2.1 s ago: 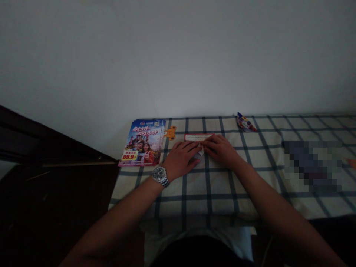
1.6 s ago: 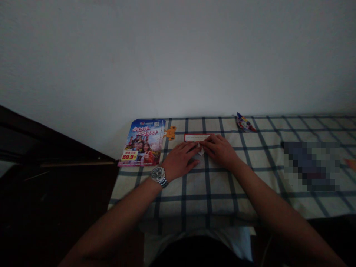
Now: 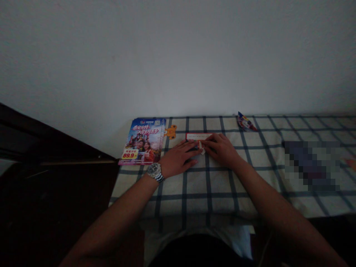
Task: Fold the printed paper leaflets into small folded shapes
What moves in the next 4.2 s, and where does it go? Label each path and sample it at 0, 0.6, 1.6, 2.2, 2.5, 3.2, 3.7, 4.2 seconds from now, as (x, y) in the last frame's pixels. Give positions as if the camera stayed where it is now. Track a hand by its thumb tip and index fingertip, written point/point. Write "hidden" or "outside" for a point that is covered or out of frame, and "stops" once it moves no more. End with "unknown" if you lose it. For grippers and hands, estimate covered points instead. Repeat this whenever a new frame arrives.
left hand: (197, 162)/(203, 151) (196, 164)/(202, 155) (196, 164)/(202, 155) (193, 157)/(201, 154) (190, 155)/(200, 153) (187, 153)/(197, 148) (187, 153)/(197, 148) (185, 150)/(194, 145)

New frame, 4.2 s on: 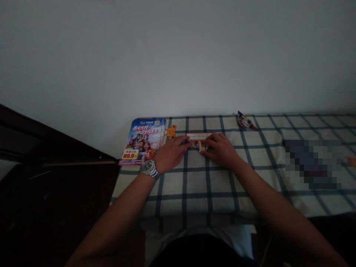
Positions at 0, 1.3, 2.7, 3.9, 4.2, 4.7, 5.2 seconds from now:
partly folded printed leaflet: (200, 142) (199, 141) (199, 141) (200, 141) (199, 148) (197, 149) (196, 147)
left hand: (185, 150)/(193, 145) (181, 149)/(191, 141) (196, 161)/(201, 151) (195, 156)/(197, 144) stops
right hand: (202, 152)/(201, 142) (202, 152)/(201, 142) (208, 143)/(205, 135) (205, 148)/(201, 144) (205, 148)/(199, 140) (205, 149)/(199, 144) (205, 149)/(200, 145)

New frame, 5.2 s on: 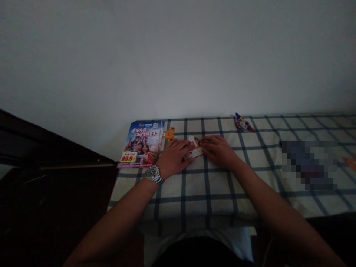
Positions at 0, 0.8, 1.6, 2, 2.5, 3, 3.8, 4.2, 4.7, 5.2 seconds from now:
left hand: (194, 159)/(196, 148) (192, 154)/(196, 149) (193, 152)/(193, 148) (192, 150)/(196, 148) (194, 155)/(199, 149) (196, 160)/(199, 147) (198, 159)/(198, 148) (195, 156)/(197, 150) stops

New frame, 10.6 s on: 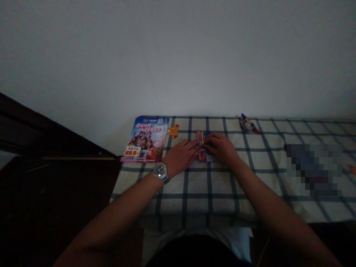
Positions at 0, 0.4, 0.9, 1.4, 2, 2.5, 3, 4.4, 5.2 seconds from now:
right hand: (204, 146)/(204, 144) (205, 148)/(204, 145) (205, 156)/(204, 146) (206, 160)/(203, 147) (207, 151)/(205, 147) (206, 148)/(206, 148) (207, 143)/(207, 143) (208, 134)/(207, 135) (206, 149)/(200, 144)

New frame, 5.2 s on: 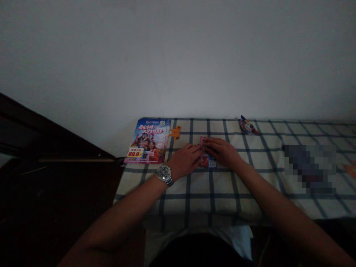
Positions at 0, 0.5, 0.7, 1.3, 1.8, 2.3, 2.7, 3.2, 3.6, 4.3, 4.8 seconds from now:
partly folded printed leaflet: (206, 151) (205, 152) (205, 152) (200, 146) (200, 146) (200, 143) (201, 143) (202, 146) stops
left hand: (204, 160)/(205, 152) (206, 162)/(206, 152) (204, 160)/(205, 151) (198, 155)/(200, 144) (198, 155)/(200, 144) (199, 159)/(201, 145) (192, 148)/(196, 145) (193, 145)/(194, 141) (192, 146)/(191, 136) (197, 152)/(201, 147) (201, 160)/(206, 156)
right hand: (207, 150)/(202, 145) (207, 150)/(202, 144) (208, 150)/(203, 144) (208, 152)/(205, 147) (207, 155)/(204, 148) (211, 149)/(206, 147) (213, 149)/(210, 145) (217, 145)/(215, 144) (213, 146)/(212, 138) (209, 149)/(207, 144) (209, 149)/(207, 144)

